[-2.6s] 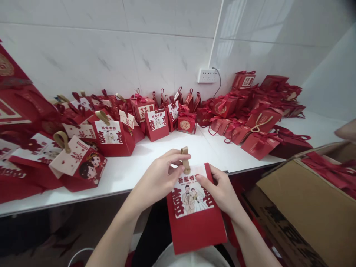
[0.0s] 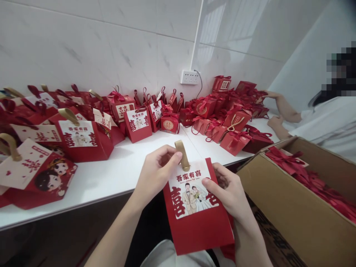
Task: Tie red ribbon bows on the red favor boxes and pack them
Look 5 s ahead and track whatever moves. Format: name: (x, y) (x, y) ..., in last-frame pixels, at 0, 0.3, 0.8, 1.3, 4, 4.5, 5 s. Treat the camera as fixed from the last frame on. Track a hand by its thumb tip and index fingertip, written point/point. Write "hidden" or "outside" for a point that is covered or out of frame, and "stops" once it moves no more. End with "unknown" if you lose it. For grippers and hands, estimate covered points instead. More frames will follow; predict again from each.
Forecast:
red favor bag with wedding couple card and gold loop: (197, 206) (198, 207) (196, 198) (195, 202) (267, 180) (265, 186) (194, 154)
left hand: (182, 154)/(180, 161) (185, 152)/(184, 159) (192, 156)/(189, 165) (190, 157)/(186, 167) (230, 218)/(243, 191) (244, 237)/(266, 243) (186, 171)/(187, 162)
right hand: (200, 178)/(200, 174) (202, 178)/(200, 175) (202, 179)/(198, 168) (199, 176)/(197, 162) unknown

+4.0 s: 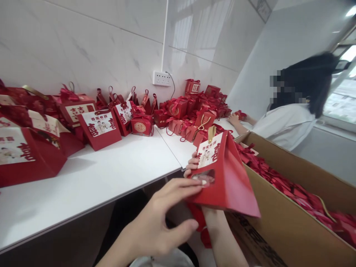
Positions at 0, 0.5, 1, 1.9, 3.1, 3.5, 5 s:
red favor bag with wedding couple card and gold loop: (222, 174) (223, 180) (162, 158) (211, 176) (278, 155) (271, 160) (266, 162)
left hand: (194, 220)/(204, 189) (205, 236)/(223, 236) (152, 178)/(154, 168) (187, 174)/(198, 176) (239, 174)/(250, 167) (241, 176)/(250, 168) (240, 177)/(250, 168)

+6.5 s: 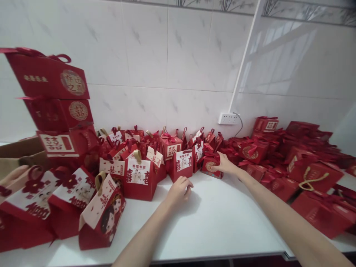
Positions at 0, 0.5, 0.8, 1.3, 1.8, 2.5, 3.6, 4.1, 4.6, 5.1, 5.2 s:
red favor box with round gold emblem and bow: (212, 165) (199, 187) (197, 199) (199, 200) (207, 220) (204, 223) (205, 220) (207, 221) (244, 254) outside outside
left hand: (188, 187)/(193, 190) (184, 174)/(187, 171) (179, 173)/(182, 176) (186, 202)/(183, 218) (192, 231)/(194, 254) (203, 257)/outside (190, 207)/(186, 220) (207, 226)/(210, 227) outside (279, 243)/(273, 249) outside
right hand: (211, 167)/(216, 151) (203, 204)/(199, 167) (220, 183)/(212, 172) (214, 200)/(221, 212) (228, 228)/(236, 243) (214, 254)/outside (220, 207)/(227, 222) (218, 253)/(218, 195) outside/(266, 223) outside outside

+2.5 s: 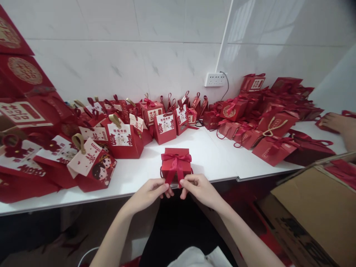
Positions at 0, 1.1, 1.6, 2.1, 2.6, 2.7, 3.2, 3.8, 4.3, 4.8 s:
red favor box with round gold emblem and bow: (176, 165) (177, 163) (178, 162) (196, 173) (307, 187) outside hidden hidden outside outside
left hand: (172, 184)/(174, 195) (165, 156)/(162, 166) (175, 165)/(177, 165) (201, 188)/(205, 191) (228, 169)/(223, 174) (251, 179)/(245, 184) (335, 195)/outside (333, 193)/(346, 187) (335, 195)/(350, 187) (288, 220)/(317, 209)
right hand: (178, 180)/(183, 193) (189, 154)/(195, 163) (186, 182)/(189, 146) (202, 191)/(215, 155) (333, 192)/(311, 193) outside unknown

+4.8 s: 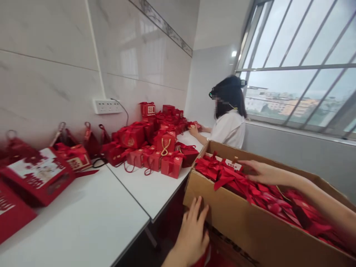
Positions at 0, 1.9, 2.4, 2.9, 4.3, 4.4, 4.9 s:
red favor box with gold rope handles: (165, 142) (165, 142) (166, 144) (119, 185) outside hidden hidden
right hand: (244, 177)/(236, 162) (223, 170)/(219, 164) (163, 144)/(170, 127) (122, 202)/(136, 146) (100, 170)/(111, 158) (52, 168)/(72, 150) unknown

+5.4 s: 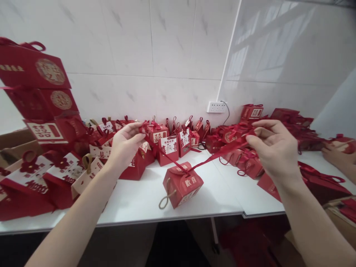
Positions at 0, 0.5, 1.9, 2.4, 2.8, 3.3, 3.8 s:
red favor box with gold rope handles: (182, 185) (183, 193) (187, 191) (188, 191) (177, 181) (173, 177) (172, 171)
left hand: (146, 134)/(143, 125) (140, 145)/(141, 139) (179, 175)/(180, 176) (180, 172)/(181, 176) (169, 151)/(172, 153) (166, 124)/(166, 131) (161, 128)/(165, 119)
right hand: (246, 137)/(252, 127) (232, 154)/(228, 155) (192, 176)/(189, 176) (190, 175)/(191, 179) (181, 165)/(180, 166) (173, 165)/(177, 164) (176, 155)/(172, 155)

